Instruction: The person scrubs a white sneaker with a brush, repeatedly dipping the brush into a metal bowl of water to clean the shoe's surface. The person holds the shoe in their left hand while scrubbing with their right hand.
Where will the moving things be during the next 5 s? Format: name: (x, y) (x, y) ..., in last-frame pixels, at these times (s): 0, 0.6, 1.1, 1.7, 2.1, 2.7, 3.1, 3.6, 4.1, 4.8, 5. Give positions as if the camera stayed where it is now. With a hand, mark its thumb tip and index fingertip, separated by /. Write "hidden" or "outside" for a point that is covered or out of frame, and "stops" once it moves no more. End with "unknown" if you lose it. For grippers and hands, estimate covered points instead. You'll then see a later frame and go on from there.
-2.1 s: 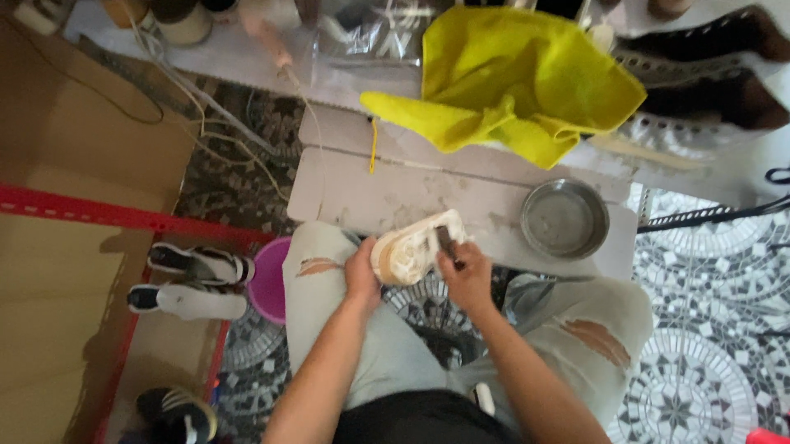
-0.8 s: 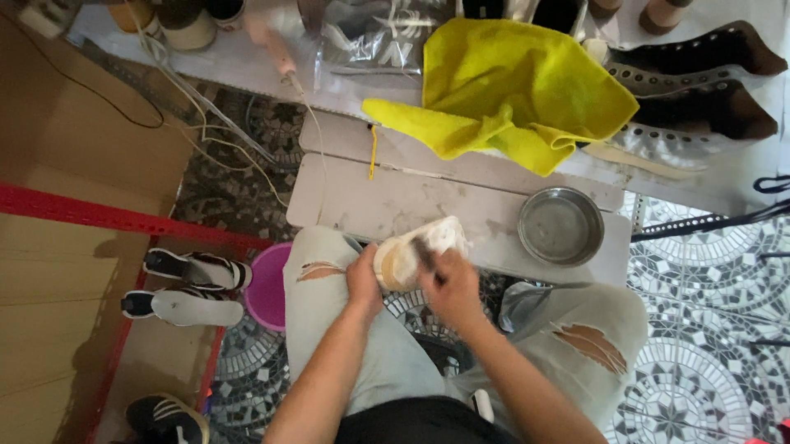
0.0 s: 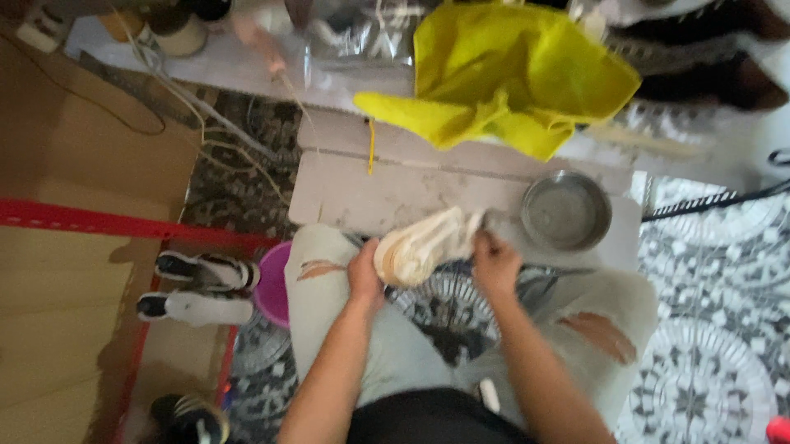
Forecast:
white sneaker with tan sole: (418, 247) (408, 246) (392, 231) (398, 237) (418, 253) (415, 250) (413, 250) stops
dark wooden scrub brush: (481, 231) (487, 225) (467, 222) (485, 224) (480, 222) (471, 227) (433, 243) (443, 238) (465, 226) (454, 225) (444, 234)
left hand: (379, 241)/(384, 242) (363, 239)/(373, 238) (339, 240)/(355, 230) (349, 242)/(368, 233) (379, 244)/(393, 243) (371, 244)/(380, 246) stops
right hand: (474, 242)/(478, 244) (481, 234)/(495, 230) (462, 234)/(473, 230) (490, 234)/(491, 237) (477, 229)/(486, 229) (463, 237)/(465, 236) (440, 250)/(443, 255) (434, 249)/(442, 254) (456, 234)/(460, 234) (450, 238)/(454, 242) (450, 238)/(453, 240)

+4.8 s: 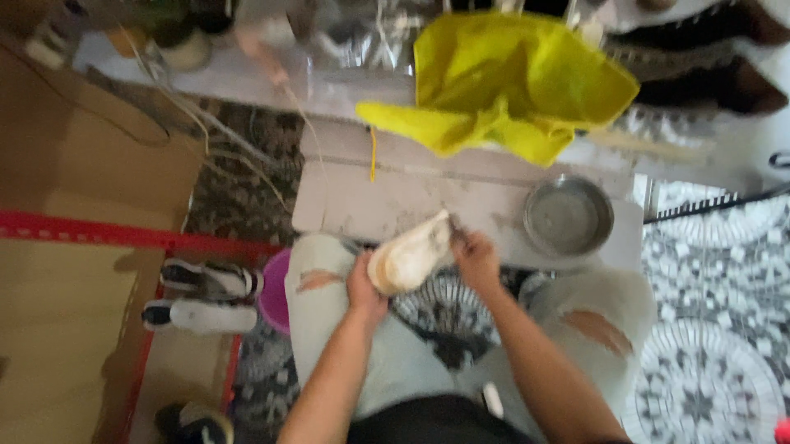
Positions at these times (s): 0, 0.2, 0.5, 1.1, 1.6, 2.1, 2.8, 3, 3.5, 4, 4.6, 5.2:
white sneaker with tan sole: (410, 255) (411, 257) (409, 262) (411, 254) (415, 257) (419, 270) (422, 276) (424, 273) (425, 273) (427, 279) (436, 273) (435, 270)
dark wooden scrub brush: (456, 232) (446, 240) (436, 250) (444, 238) (423, 259) (435, 260) (459, 251) (464, 250) (469, 244) (472, 258) (511, 230) (488, 241)
left hand: (372, 253)/(382, 255) (372, 254)/(381, 256) (371, 256)/(380, 259) (373, 251)/(384, 255) (380, 257)/(387, 261) (386, 260)/(391, 265) (391, 262)/(394, 272) (391, 263)/(395, 271) (395, 262)/(398, 271) (395, 266)/(400, 278) (405, 271)/(400, 283) (407, 262)/(405, 276)
right hand: (452, 244)/(456, 248) (452, 244)/(455, 246) (442, 248)/(447, 253) (435, 253)/(444, 261) (421, 265)/(433, 271) (437, 262)/(450, 267) (451, 260)/(467, 271) (451, 264)/(465, 273) (460, 257)/(470, 266) (471, 257)/(477, 263) (508, 236)/(512, 238) (483, 251)/(488, 251)

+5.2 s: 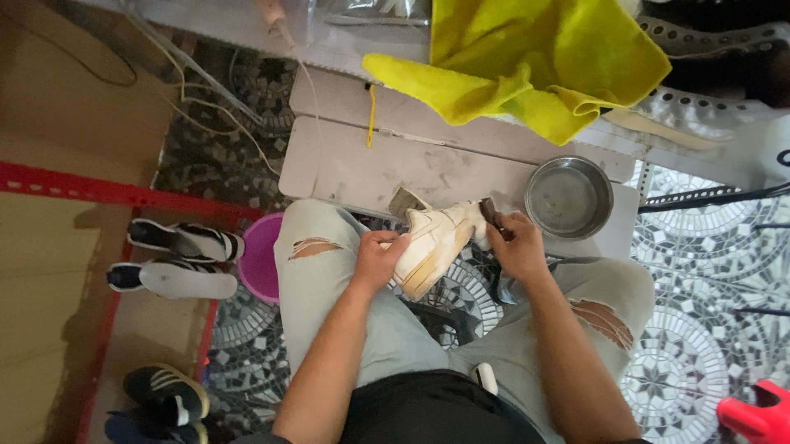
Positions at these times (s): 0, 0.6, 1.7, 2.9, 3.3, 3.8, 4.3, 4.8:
white sneaker with tan sole: (434, 245) (437, 251) (446, 257) (440, 269) (443, 263) (441, 265) (441, 255) (443, 257)
dark wooden scrub brush: (492, 218) (468, 243) (463, 235) (474, 240) (477, 239) (479, 244) (495, 216) (462, 247)
left hand: (406, 235)/(403, 249) (415, 234)/(412, 254) (414, 229)/(420, 258) (419, 243)/(412, 268) (419, 239)/(413, 267) (417, 242)/(409, 268) (412, 233)/(412, 259) (406, 225)/(420, 254)
right hand: (487, 229)/(491, 229) (461, 258)/(470, 262) (462, 248)/(470, 235) (472, 243)/(480, 230) (474, 248)/(482, 236) (479, 243)/(489, 244) (482, 231)/(491, 237) (453, 263)/(462, 264)

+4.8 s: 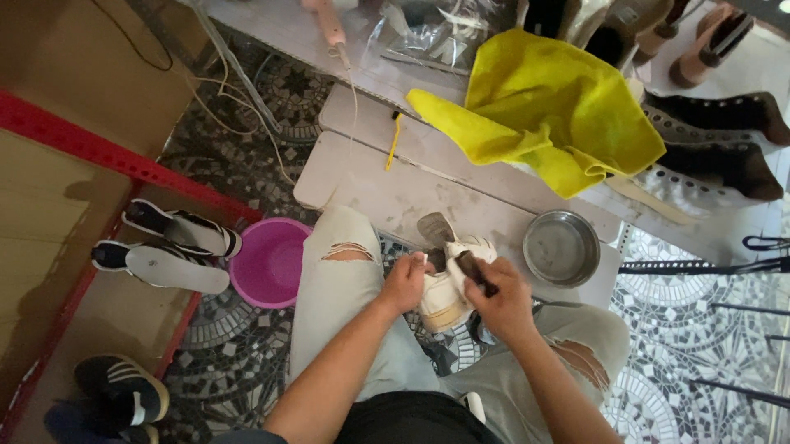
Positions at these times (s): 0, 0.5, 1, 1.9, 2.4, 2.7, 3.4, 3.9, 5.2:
white sneaker with tan sole: (448, 279) (466, 270) (463, 277) (447, 278) (447, 279) (445, 273) (431, 258) (426, 252) (422, 245)
dark wooden scrub brush: (472, 270) (466, 290) (528, 263) (481, 253) (485, 260) (492, 261) (472, 268) (476, 249) (451, 253)
left hand: (417, 243)/(426, 274) (432, 252)/(460, 276) (445, 259)/(440, 284) (422, 251)/(419, 277) (418, 250)/(416, 277) (407, 239)/(410, 269) (383, 233)/(407, 244) (374, 229)/(400, 239) (369, 228)/(398, 236)
right hand: (461, 284)/(469, 286) (462, 297)/(473, 286) (526, 266)/(534, 271) (470, 260)/(483, 276) (476, 268)/(485, 279) (482, 264)/(491, 270) (468, 266)/(473, 276) (464, 255)/(470, 263) (451, 251)/(456, 261)

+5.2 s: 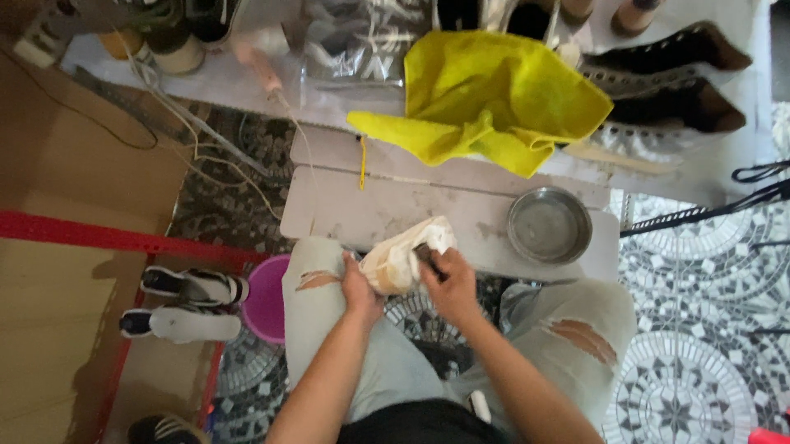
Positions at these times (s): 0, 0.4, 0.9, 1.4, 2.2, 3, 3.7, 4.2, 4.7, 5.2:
dark wooden scrub brush: (428, 260) (442, 247) (492, 238) (475, 235) (458, 206) (470, 191) (472, 219) (472, 241) (450, 247) (439, 251)
right hand: (426, 258)/(435, 267) (429, 250)/(438, 258) (494, 234)/(494, 237) (471, 235)/(479, 237) (479, 231)/(481, 224) (464, 204)/(473, 189) (472, 219)/(474, 225) (473, 239)/(476, 244) (452, 254)/(458, 246) (439, 259)/(447, 255)

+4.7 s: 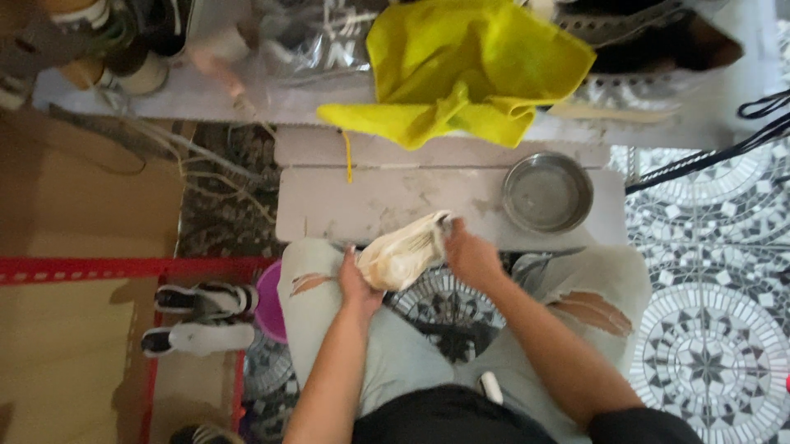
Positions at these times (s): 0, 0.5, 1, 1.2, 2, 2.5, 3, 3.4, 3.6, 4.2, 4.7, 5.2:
dark wooden scrub brush: (444, 232) (433, 238) (426, 235) (431, 236) (422, 241) (433, 245) (425, 255) (420, 235) (443, 217) (416, 229) (410, 254) (407, 257)
right hand: (447, 239)/(453, 229) (435, 245)/(443, 240) (429, 245)/(441, 233) (435, 238)/(445, 228) (420, 253)/(431, 245) (432, 252)/(448, 243) (427, 255)/(442, 248) (419, 240)/(433, 238) (443, 211)/(456, 211) (419, 237)/(429, 223) (405, 259)/(419, 243) (407, 262)/(418, 251)

